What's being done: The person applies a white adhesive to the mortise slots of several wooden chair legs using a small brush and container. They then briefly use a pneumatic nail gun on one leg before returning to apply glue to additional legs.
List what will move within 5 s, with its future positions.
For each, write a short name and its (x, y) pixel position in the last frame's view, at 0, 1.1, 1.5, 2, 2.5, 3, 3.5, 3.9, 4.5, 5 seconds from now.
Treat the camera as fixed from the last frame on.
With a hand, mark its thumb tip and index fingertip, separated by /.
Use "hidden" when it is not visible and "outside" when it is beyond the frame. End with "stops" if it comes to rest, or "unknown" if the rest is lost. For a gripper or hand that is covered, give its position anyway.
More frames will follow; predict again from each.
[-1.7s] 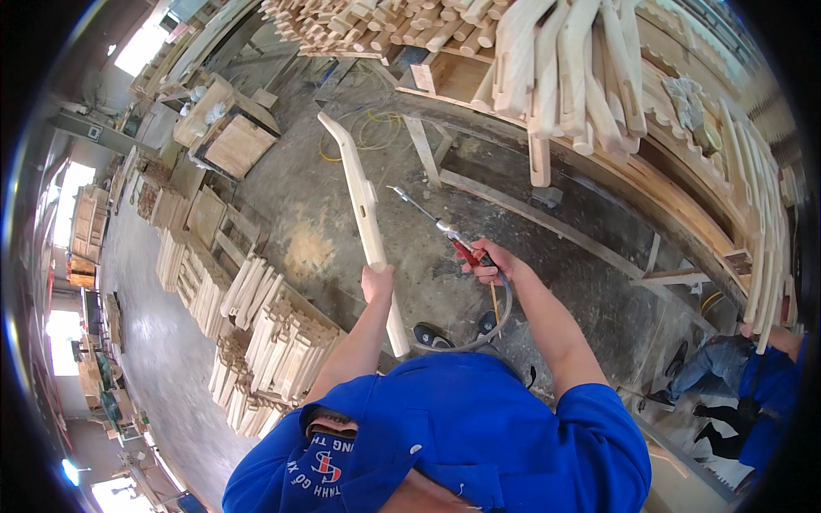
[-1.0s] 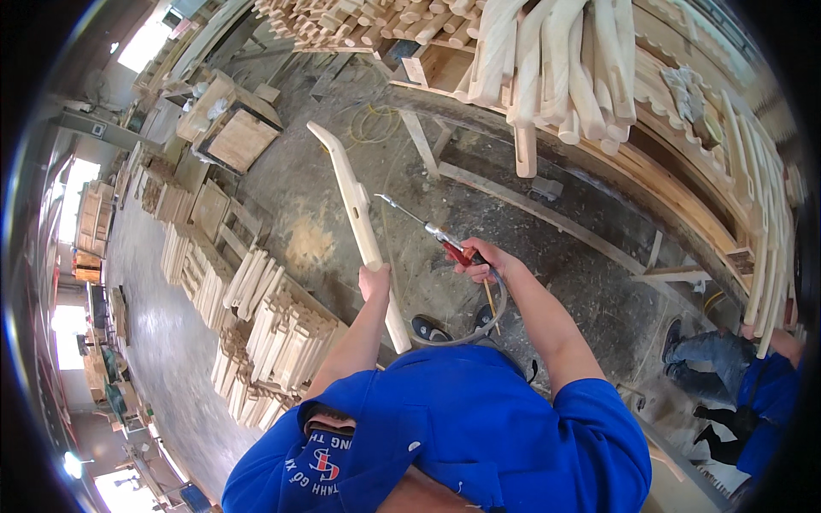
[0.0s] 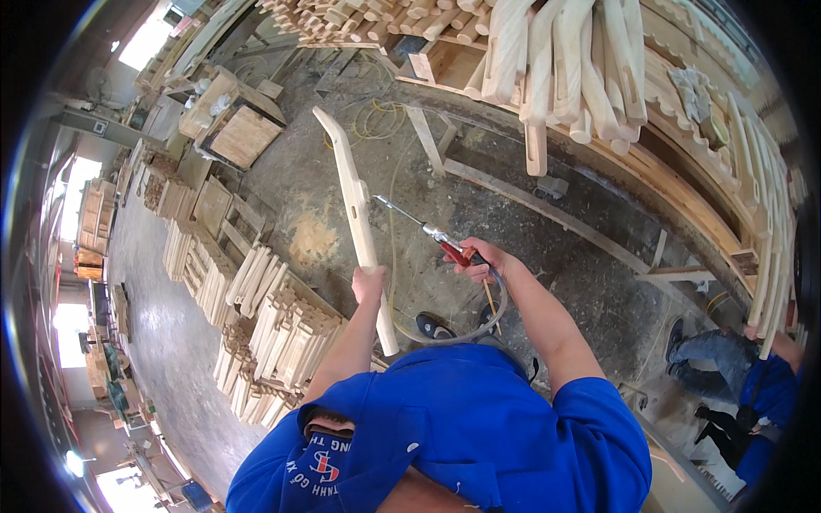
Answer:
long curved wooden chair leg: (357, 215) (353, 217) (341, 217) (300, 217) (267, 236) (231, 232) (280, 122) (684, 126) (762, 220) (752, 191)
red and silver pneumatic gun with hose: (443, 240) (440, 245) (416, 234) (348, 184) (308, 83) (317, 61) (356, 71) hidden hidden hidden
thin wooden glue brush: (490, 300) (488, 302) hidden hidden hidden (412, 124) (551, 318) hidden hidden hidden
left hand: (384, 268)/(370, 269) (364, 270)/(350, 269) (354, 278)/(349, 275) (324, 292)/(325, 284) (305, 303)/(303, 301) (288, 308)/(284, 304) (314, 246)/(308, 230) (610, 273)/(605, 250) (756, 251)/(748, 249) (747, 221)/(742, 225)
right hand: (461, 243)/(448, 261) (459, 250)/(447, 266) (452, 249)/(451, 238) (412, 197)/(418, 167) (355, 105)/(365, 87) (362, 119)/(368, 104) (523, 282)/(527, 281) (591, 388)/(590, 389) (582, 452)/(577, 452) (639, 445)/(635, 443)

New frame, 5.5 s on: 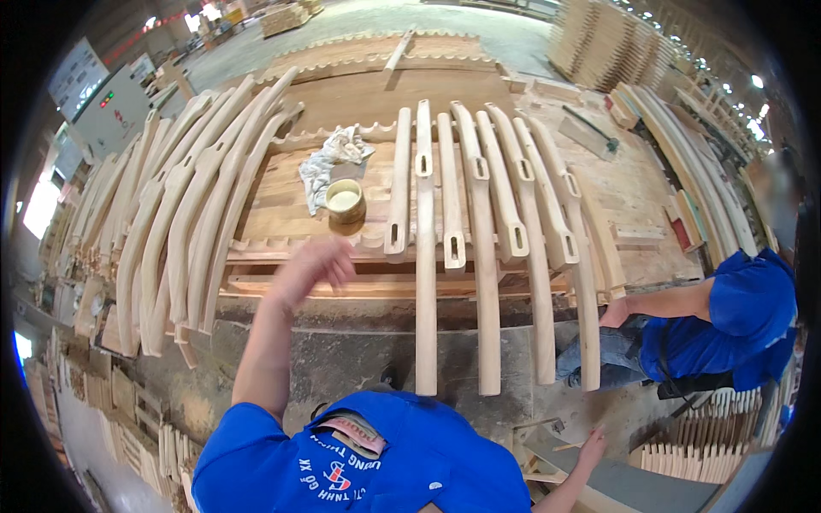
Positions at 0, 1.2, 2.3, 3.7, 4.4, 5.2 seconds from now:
glue cup with flat flap: (344, 204) (365, 225) (378, 171) (349, 201) (348, 200) (357, 202)
thin wooden glue brush: (568, 446) (700, 299) (439, 152) (432, 133) (440, 120) (412, 133)
left hand: (334, 241)/(348, 255) (358, 194)/(361, 192) (336, 170)/(338, 161) (316, 203)/(320, 199) (314, 204)/(318, 198) (314, 203)/(329, 196)
right hand: (602, 423)/(591, 433) (726, 330)/(711, 311) (459, 150)/(459, 144) (427, 130)/(438, 137) (432, 120)/(441, 131) (406, 137)/(416, 139)

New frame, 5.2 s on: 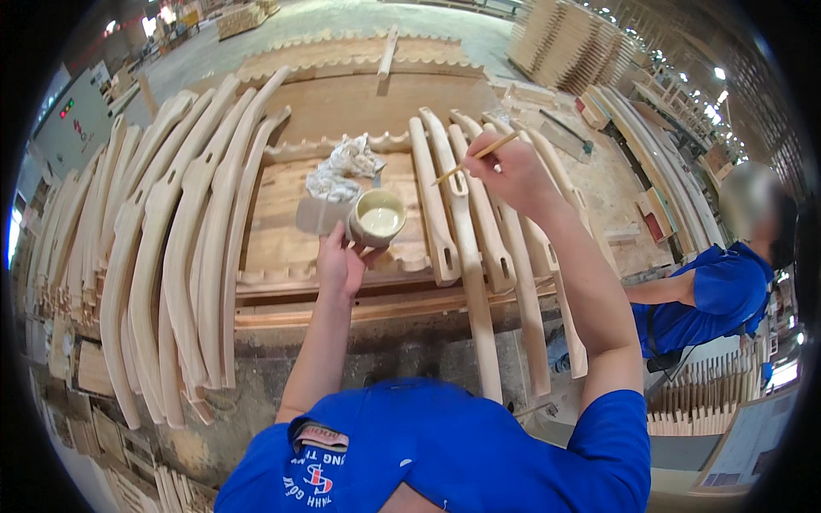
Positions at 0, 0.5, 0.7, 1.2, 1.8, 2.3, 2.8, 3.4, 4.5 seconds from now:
glue cup with flat flap: (377, 218) (387, 211) (378, 210) (400, 223) (381, 187) (438, 181) (431, 180) (432, 182) (547, 213)
thin wooden glue brush: (475, 158) (456, 197) (458, 205) (464, 215) (509, 228) (475, 222) (474, 231) (498, 230) (656, 213)
left hand: (340, 223)/(351, 213) (345, 213)/(348, 199) (344, 214)/(343, 200) (364, 225)/(364, 211) (357, 199)/(372, 189) (409, 185)/(426, 180) (406, 188)/(423, 182) (405, 186)/(418, 182) (525, 205)/(530, 200)
right hand: (469, 161)/(477, 163) (478, 185)/(474, 192) (483, 195)/(481, 198) (495, 207)/(492, 215) (510, 217)/(517, 231) (462, 223)/(479, 230) (456, 238)/(470, 238) (489, 238)/(489, 231) (657, 254)/(650, 229)

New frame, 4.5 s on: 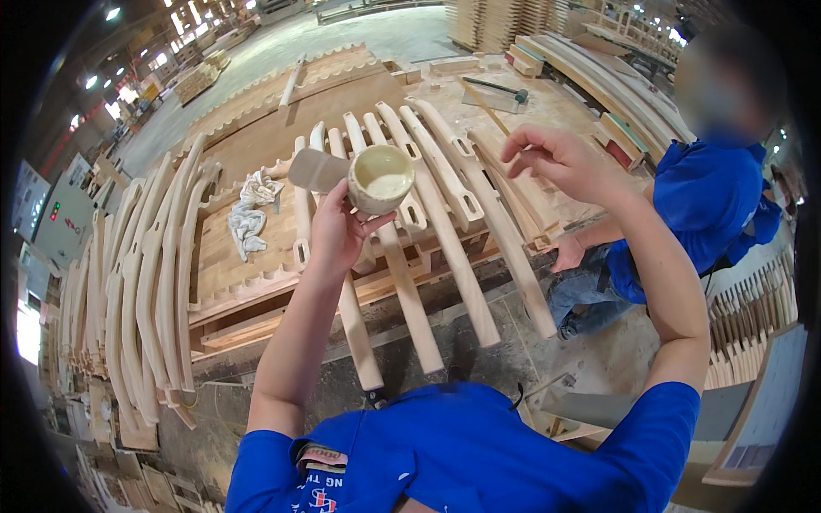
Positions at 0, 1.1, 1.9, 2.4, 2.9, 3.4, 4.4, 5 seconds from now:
glue cup with flat flap: (381, 180) (420, 177) (366, 240) (344, 270) (342, 273) (342, 276) (345, 282) (345, 286)
thin wooden glue brush: (495, 119) (470, 167) (483, 144) (479, 144) (479, 143) (482, 143) (486, 155) (489, 158)
left hand: (343, 183)/(360, 174) (388, 181)/(401, 177) (338, 248)/(357, 232) (319, 280)/(337, 258) (317, 283)/(336, 261) (318, 287)/(334, 265) (322, 292)/(336, 271) (320, 298)/(334, 276)
right hand: (525, 167)/(498, 142) (494, 171)/(493, 177) (497, 144)/(497, 144) (495, 142)/(496, 142) (498, 144)/(498, 144) (499, 146)/(501, 146) (506, 155)/(505, 153) (507, 156)/(507, 154)

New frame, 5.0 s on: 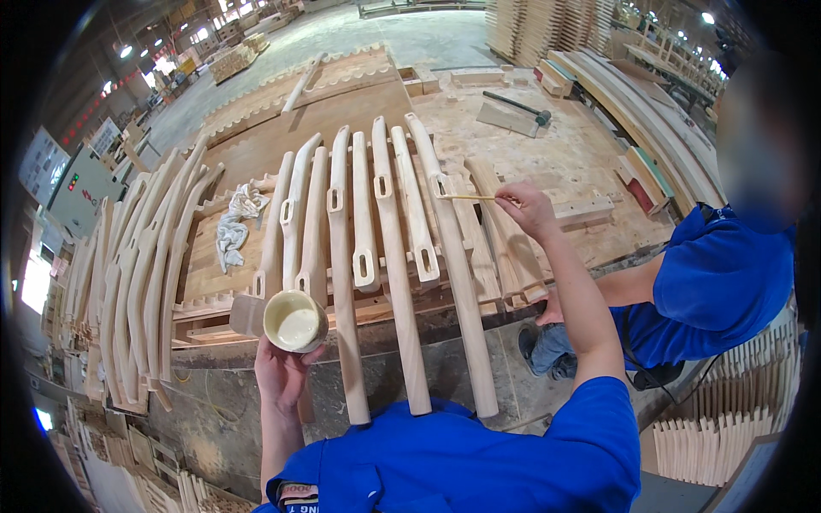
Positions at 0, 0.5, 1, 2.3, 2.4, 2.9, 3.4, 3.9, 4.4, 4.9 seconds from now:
glue cup with flat flap: (295, 322) (294, 321) (296, 313) (337, 345) (338, 344) (347, 334) (367, 328) (374, 311) (331, 318) (319, 326)
thin wooden glue brush: (477, 198) (473, 179) (483, 173) (371, 373) (368, 377) (397, 349) (416, 338) (426, 305) (471, 256) (469, 256)
left hand: (269, 331)/(287, 311) (269, 330)/(286, 311) (271, 321)/(290, 303) (293, 331)/(312, 317) (294, 332)/(312, 318) (304, 327)/(322, 313) (324, 323)/(336, 312) (331, 306)/(346, 297) (297, 319)/(320, 304) (288, 328)/(312, 313)
right hand: (498, 198)/(500, 195) (491, 181)/(495, 181) (498, 183)/(502, 182) (410, 382)/(412, 378) (406, 383)/(408, 376) (433, 364)/(440, 356) (449, 346)/(456, 342) (453, 306)/(452, 303) (494, 256)/(498, 264) (495, 248)/(501, 248)

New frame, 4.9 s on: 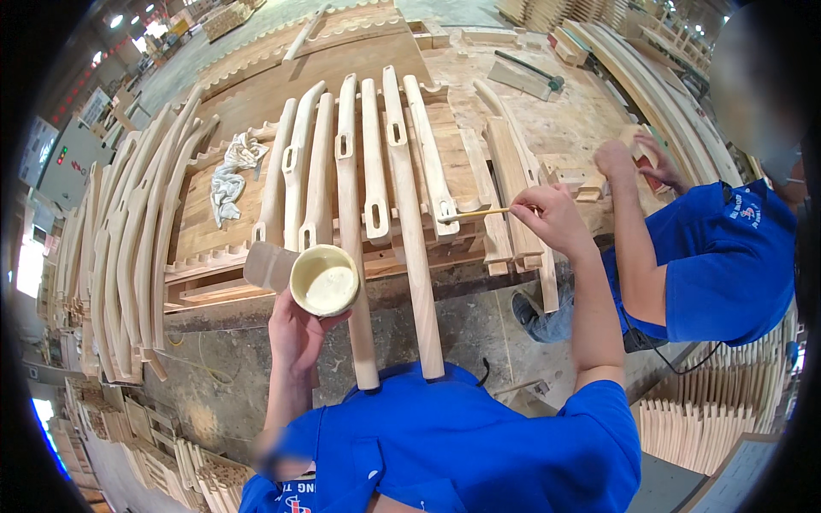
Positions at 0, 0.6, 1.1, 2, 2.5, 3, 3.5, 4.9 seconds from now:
glue cup with flat flap: (325, 281) (326, 284) (332, 292) (320, 299) (321, 296) (322, 295) (324, 298) (316, 302)
thin wooden glue brush: (488, 212) (493, 197) (493, 204) (488, 189) (487, 195) (493, 202) (496, 217) (365, 313)
left hand: (290, 284)/(317, 267) (292, 290)/(318, 272) (296, 295)/(322, 277) (284, 301)/(309, 284) (283, 301)/(308, 282) (288, 299)/(313, 281) (290, 302)/(313, 283) (274, 299)/(287, 282)
right hand: (515, 206)/(521, 206) (523, 201)/(528, 203) (522, 195)/(526, 196) (520, 181)/(527, 182) (511, 199)/(516, 200) (513, 206)/(518, 204) (517, 216)/(523, 214) (413, 310)/(423, 308)

